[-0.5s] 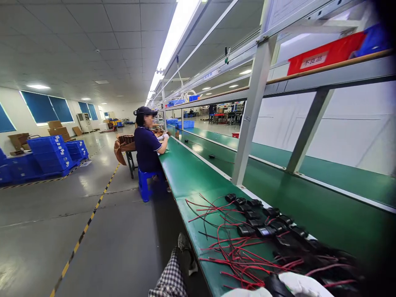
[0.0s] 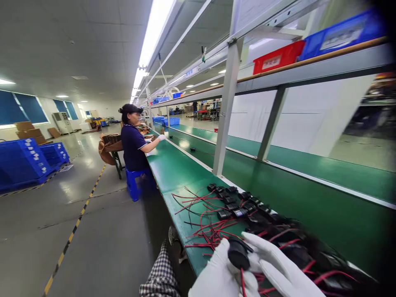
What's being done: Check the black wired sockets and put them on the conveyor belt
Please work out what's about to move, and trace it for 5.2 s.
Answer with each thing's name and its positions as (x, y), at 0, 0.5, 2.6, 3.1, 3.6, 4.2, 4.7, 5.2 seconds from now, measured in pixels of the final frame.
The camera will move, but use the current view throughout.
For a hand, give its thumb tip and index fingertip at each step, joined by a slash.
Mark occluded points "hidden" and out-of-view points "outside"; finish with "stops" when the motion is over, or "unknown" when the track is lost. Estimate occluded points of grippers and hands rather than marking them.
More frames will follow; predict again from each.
black wired socket: (238, 254) (256, 257) hidden hidden (246, 172) stops
black wired socket: (212, 187) (212, 187) (212, 187) (212, 187) (210, 178) (233, 257) (255, 295) (255, 270)
left hand: (228, 237)/(255, 264) (233, 236)/(261, 265) (219, 255)/(220, 247) unknown

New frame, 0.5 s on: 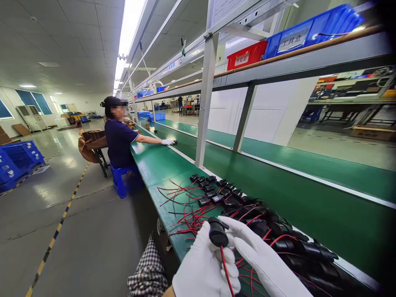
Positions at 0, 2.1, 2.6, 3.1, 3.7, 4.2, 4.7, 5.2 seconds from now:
black wired socket: (217, 233) hidden hidden (217, 161) stops
black wired socket: (194, 177) (194, 177) (194, 177) (192, 170) (207, 236) (224, 265) (225, 245) (219, 242)
left hand: (207, 219)/(229, 240) (199, 237)/(200, 231) unknown

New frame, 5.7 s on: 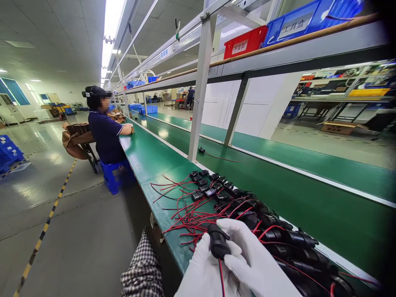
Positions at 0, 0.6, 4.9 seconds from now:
black wired socket: (218, 241) (218, 254) (211, 168)
left hand: (207, 233)/(227, 236) (227, 267)/(224, 239) (193, 267)/(206, 245)
right hand: (228, 256)/(217, 226) (232, 263)/(228, 229) unknown

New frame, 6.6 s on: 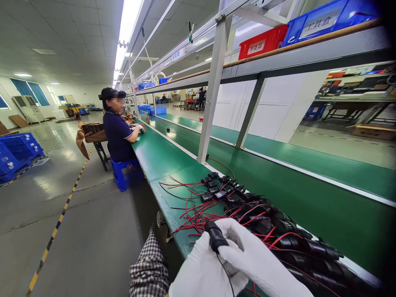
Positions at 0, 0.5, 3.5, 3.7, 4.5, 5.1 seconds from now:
black wired socket: (215, 236) (213, 234) hidden hidden (232, 170) (232, 170)
black wired socket: hidden hidden hidden hidden (203, 234) (212, 242)
right hand: (224, 252)/(211, 234) (218, 246)/(211, 231) unknown

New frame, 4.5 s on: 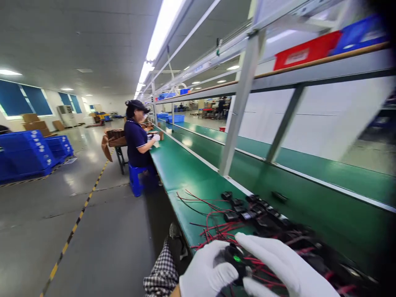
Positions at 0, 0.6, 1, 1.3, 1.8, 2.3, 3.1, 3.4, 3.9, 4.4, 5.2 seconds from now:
black wired socket: (235, 261) (263, 270) (259, 254) (249, 247) (252, 257) (265, 265) (235, 239) (251, 247) outside (369, 206) (295, 199)
black wired socket: (227, 196) (227, 196) (227, 196) (227, 196) (227, 196) (227, 196) (227, 196) (227, 196) (227, 196) (227, 196) (230, 230)
left hand: (238, 271)/(241, 252) (260, 292)/(250, 269) (238, 251)/(262, 279) (230, 243)/(253, 267) (268, 288)/(253, 259) (258, 284)/(248, 254) (217, 235)/(243, 277) (236, 245)/(249, 296) (225, 249)/(223, 240) (229, 255)/(229, 246) (244, 235)/(239, 225)

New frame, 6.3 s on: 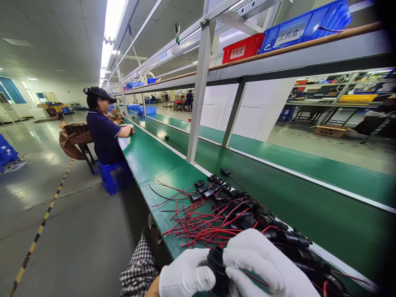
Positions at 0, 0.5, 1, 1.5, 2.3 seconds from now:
black wired socket: (218, 269) (214, 239) (214, 238) (221, 254) (214, 241)
left hand: (212, 275)/(241, 285) (202, 230)/(225, 244) (204, 225)/(226, 240) (233, 269)/(228, 239) (224, 253)/(215, 243)
right hand: (230, 263)/(230, 274) (226, 258)/(212, 226) (218, 248)/(211, 227) (237, 270)/(225, 222) (232, 249)/(212, 226)

